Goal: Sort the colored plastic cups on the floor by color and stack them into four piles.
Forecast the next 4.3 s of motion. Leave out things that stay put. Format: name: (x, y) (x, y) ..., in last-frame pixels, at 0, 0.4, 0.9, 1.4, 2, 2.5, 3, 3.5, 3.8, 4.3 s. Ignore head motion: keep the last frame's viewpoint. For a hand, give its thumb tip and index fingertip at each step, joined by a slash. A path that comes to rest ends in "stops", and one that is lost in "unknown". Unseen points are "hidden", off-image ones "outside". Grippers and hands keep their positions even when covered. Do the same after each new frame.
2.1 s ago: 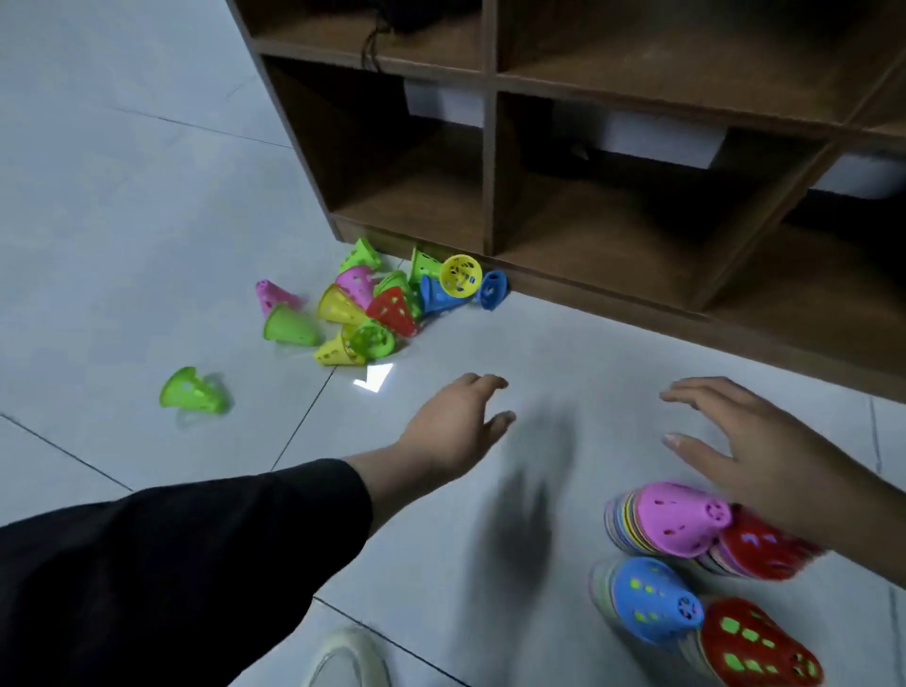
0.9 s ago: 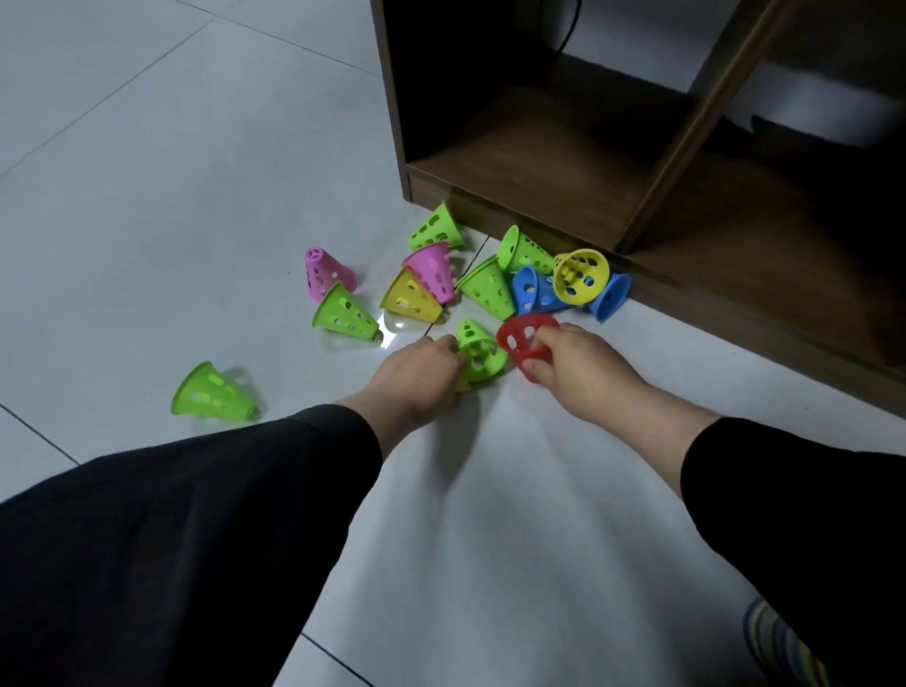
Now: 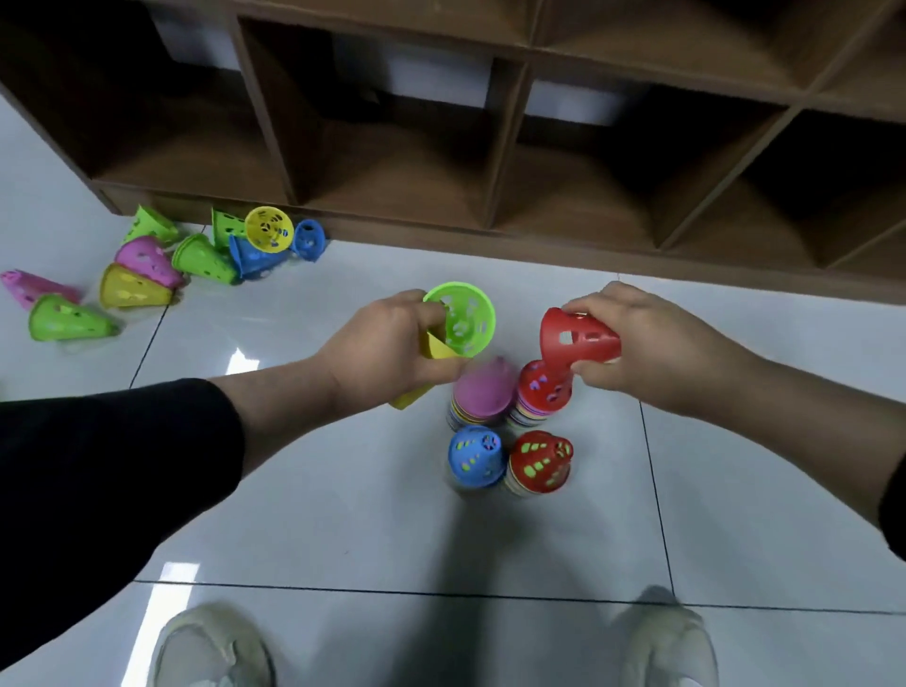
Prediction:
red perforated cup: (575, 341) (554, 385) stops
green perforated cup: (460, 319) (479, 335) (524, 344) (577, 419) (544, 457) stops
yellow perforated cup: (422, 371) (446, 390) (480, 415) (435, 461) (484, 447) (492, 453) (478, 450) stops
left hand: (477, 367)/(435, 350) (499, 385)/(458, 366) (523, 411)/(488, 372) (475, 478)/(465, 382) (460, 480)/(498, 388) (481, 477)/(501, 410) (367, 450)/(355, 391) outside outside outside
right hand: (572, 371)/(562, 310) (554, 393)/(551, 316) (535, 380)/(526, 324) (610, 451)/(594, 406) (558, 475)/(573, 454) (558, 477)/(558, 449) (457, 440)/(454, 412) (140, 389)/(138, 345) (58, 372)/(42, 318) (67, 337)/(13, 290)

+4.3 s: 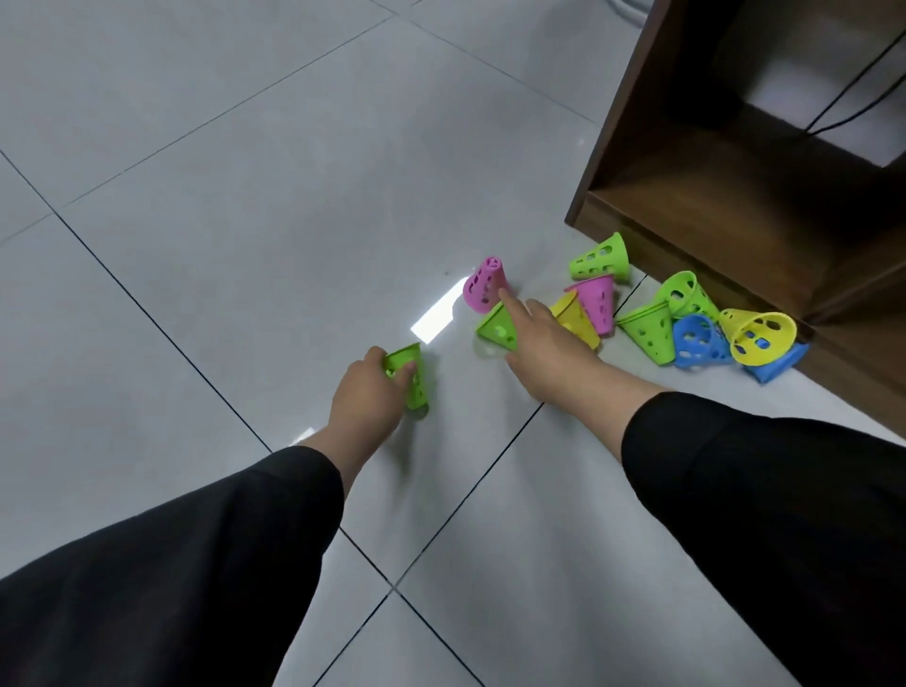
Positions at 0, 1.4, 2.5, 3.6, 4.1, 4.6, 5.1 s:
green perforated cup: (408, 375) outside outside stops
green perforated cup: (497, 327) outside outside stops
green perforated cup: (648, 330) (648, 330) (648, 330) (658, 350) outside outside outside
yellow perforated cup: (759, 337) (759, 337) (759, 337) (769, 325) outside outside hidden
left hand: (409, 361)/(388, 370) outside (682, 455)/(675, 395) (673, 331)/(630, 331) outside/(905, 444) outside unknown
right hand: (518, 354)/(504, 285) outside outside (753, 348)/(754, 323) outside unknown

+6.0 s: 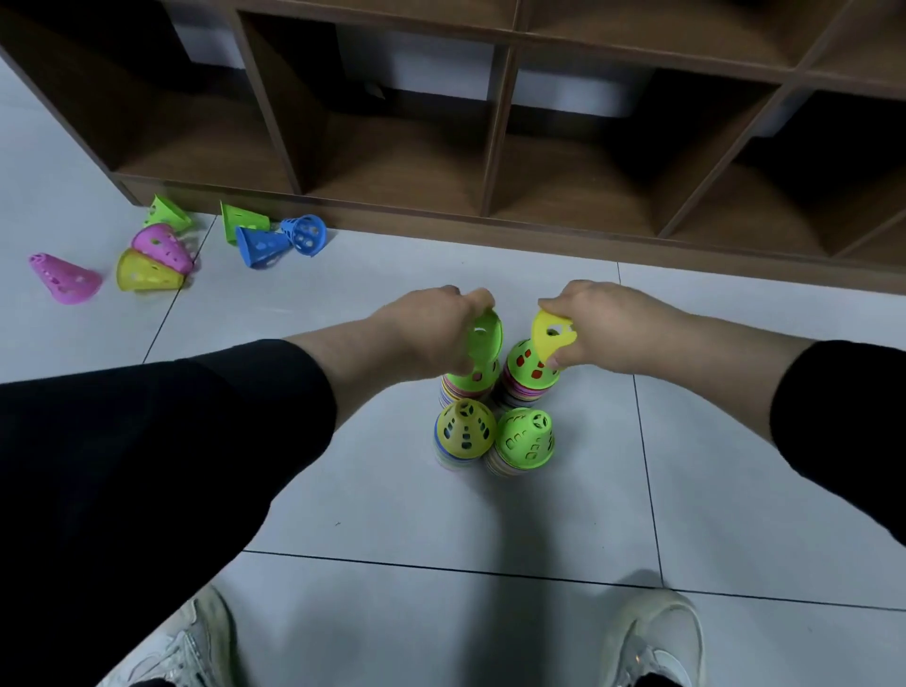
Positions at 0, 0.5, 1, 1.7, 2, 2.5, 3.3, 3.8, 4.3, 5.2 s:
green perforated cup: (481, 344) (470, 367) (470, 367) (470, 367) (470, 367) (470, 367) (470, 367) (470, 367) hidden hidden
yellow perforated cup: (552, 336) (530, 361) (530, 361) (530, 361) (530, 361) (530, 361) (530, 361) (530, 361) hidden hidden
blue perforated cup: (260, 246) (260, 246) (260, 246) (260, 246) (267, 247) (281, 235) (462, 247) (489, 352) (467, 356) (467, 356)
blue perforated cup: (304, 235) (304, 235) (304, 235) (304, 235) (300, 226) (342, 223) (537, 267) (548, 345) (524, 363) (524, 363)
left hand: (463, 363)/(483, 304) (447, 336)/(442, 297) (239, 290)/(223, 263) (265, 252)/(272, 263) (278, 236)/(276, 257) (264, 236)/(275, 241) (476, 216)/(467, 222) (480, 368)/(493, 328) (351, 299)/(340, 275) (128, 267)/(121, 274)
right hand: (548, 367)/(543, 307) (514, 308)/(515, 292) (328, 256)/(327, 232) (293, 247)/(298, 242) (298, 242)/(294, 214) (349, 198)/(348, 188) (517, 214)/(516, 237) (531, 340)/(570, 334) (447, 260)/(449, 266) (163, 248)/(154, 213)

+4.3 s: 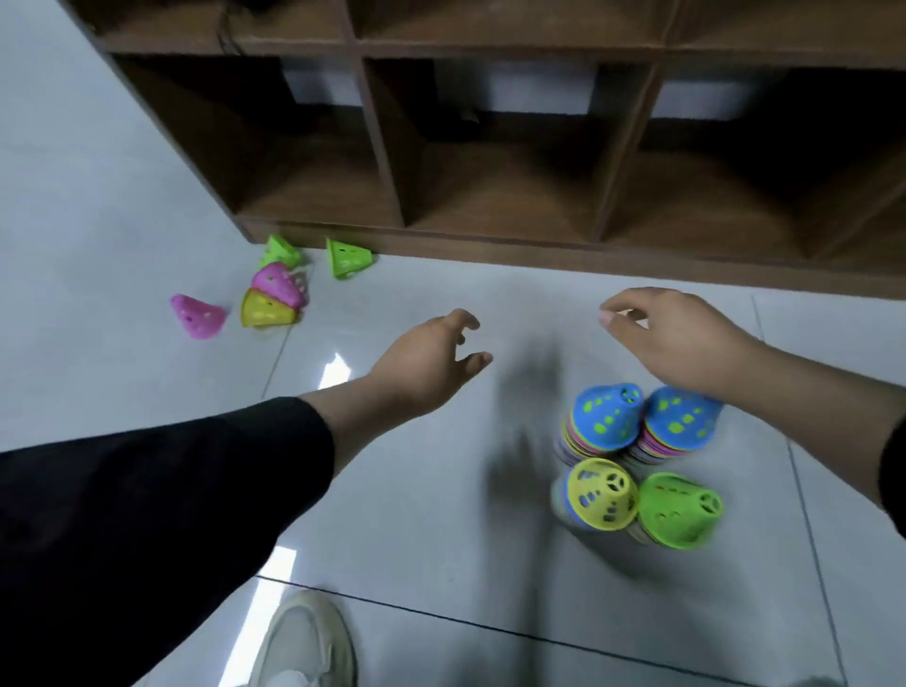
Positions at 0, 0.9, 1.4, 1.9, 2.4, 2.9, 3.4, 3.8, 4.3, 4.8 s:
yellow perforated cup: (266, 310) (277, 310) (272, 331) (323, 280) (604, 459) (618, 507) (603, 498) stops
pink perforated cup: (278, 283) (278, 283) (290, 302) (389, 249) (762, 475) (689, 522) (678, 515) stops
pink perforated cup: (198, 316) (198, 316) (198, 316) (198, 316) (198, 316) (198, 316) (198, 316) (198, 316) (236, 316) (260, 304)
green perforated cup: (348, 258) (348, 258) (348, 258) (348, 258) (348, 258) (348, 258) (348, 258) (348, 258) (345, 255) (369, 266)
left hand: (490, 353)/(474, 324) (264, 307)/(256, 312) (257, 310)/(268, 338) (340, 274)/(313, 254) (612, 501)/(617, 423) (628, 511)/(641, 443) (315, 359)/(302, 338) (202, 353)/(182, 329) (228, 314)/(223, 305) (263, 305)/(246, 290)
right hand: (601, 313)/(597, 318) (296, 290)/(288, 257) (291, 304)/(290, 286) (362, 253)/(380, 233) (745, 527)/(736, 419) (700, 550)/(690, 490) (445, 388)/(442, 362) (363, 306)/(357, 278) (360, 271)/(331, 247) (381, 271)/(373, 267)

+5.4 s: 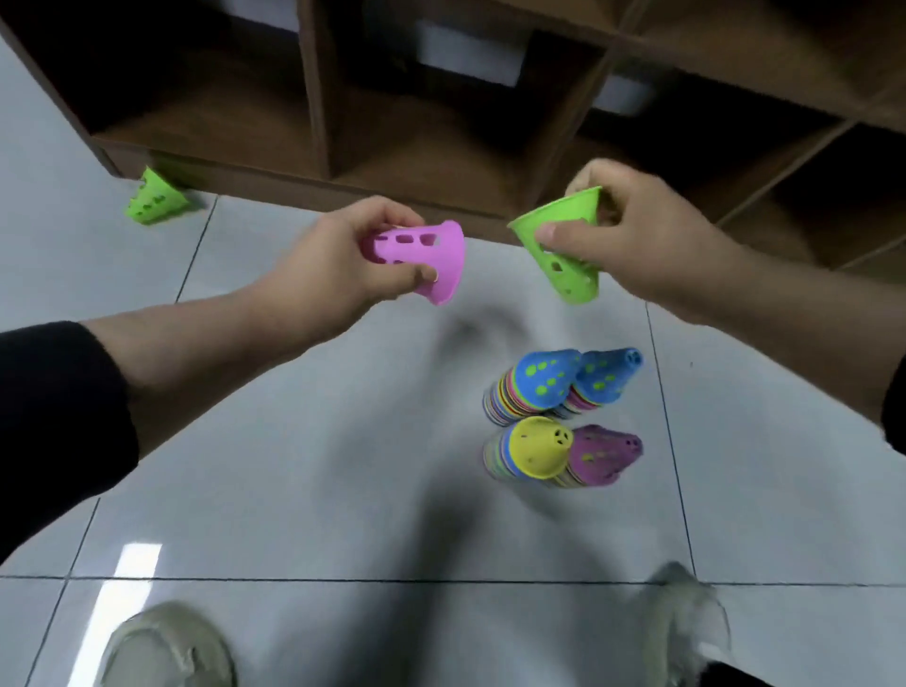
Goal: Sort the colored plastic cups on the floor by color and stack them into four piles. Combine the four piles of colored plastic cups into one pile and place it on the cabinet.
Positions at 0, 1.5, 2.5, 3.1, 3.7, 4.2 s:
pink perforated cup: (422, 258) hidden (542, 445) stops
green perforated cup: (563, 244) hidden (605, 453) (605, 453) (605, 453) (605, 462)
green perforated cup: (156, 198) (156, 198) (370, 191) (654, 353) (618, 374) (618, 374)
left hand: (433, 277)/(423, 234) (112, 259)/(87, 224) (363, 170)/(359, 208) (582, 383)/(546, 363) (579, 463)/(551, 413) (567, 534)/(543, 506)
right hand: (531, 230)/(567, 222) (245, 257)/(243, 221) (445, 235)/(461, 175) (655, 373)/(659, 325) (659, 375)/(647, 344) (614, 477)/(599, 449)

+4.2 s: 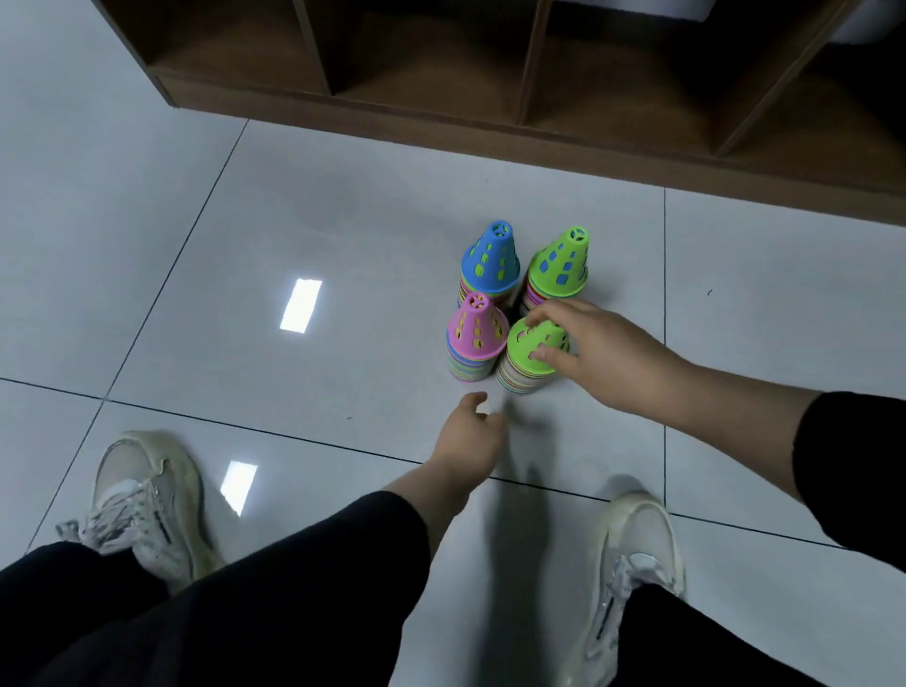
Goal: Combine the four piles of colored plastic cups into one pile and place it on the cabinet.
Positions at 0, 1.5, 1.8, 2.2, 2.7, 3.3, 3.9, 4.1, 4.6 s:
blue perforated cup: (491, 259) (491, 259) (491, 259) (491, 259) (491, 259) (491, 259) (488, 243) (498, 245) (501, 156)
green perforated cup: (537, 344) (662, 234) (561, 213) (479, 266) (494, 279) stops
stack of multicolored cups: (527, 365) (584, 281) (518, 266) (471, 306) (485, 320) stops
stack of multicolored cups: (486, 286) (486, 286) (486, 286) (486, 286) (486, 286) (486, 286) (480, 281) (483, 277) (483, 196)
left hand: (498, 418)/(488, 398) (516, 370)/(531, 326) (473, 325)/(493, 312) (446, 363)/(451, 325) (489, 363)/(466, 317) (428, 307)/(439, 307) (449, 296)/(457, 297) (450, 279)/(459, 291) (433, 206)/(456, 229)
right hand: (535, 353)/(525, 325) (667, 254)/(674, 187) (559, 219)/(564, 156) (463, 283)/(472, 235) (481, 313)/(489, 246) (488, 252)/(478, 208) (485, 243)/(481, 219) (488, 231)/(489, 210) (483, 144)/(506, 114)

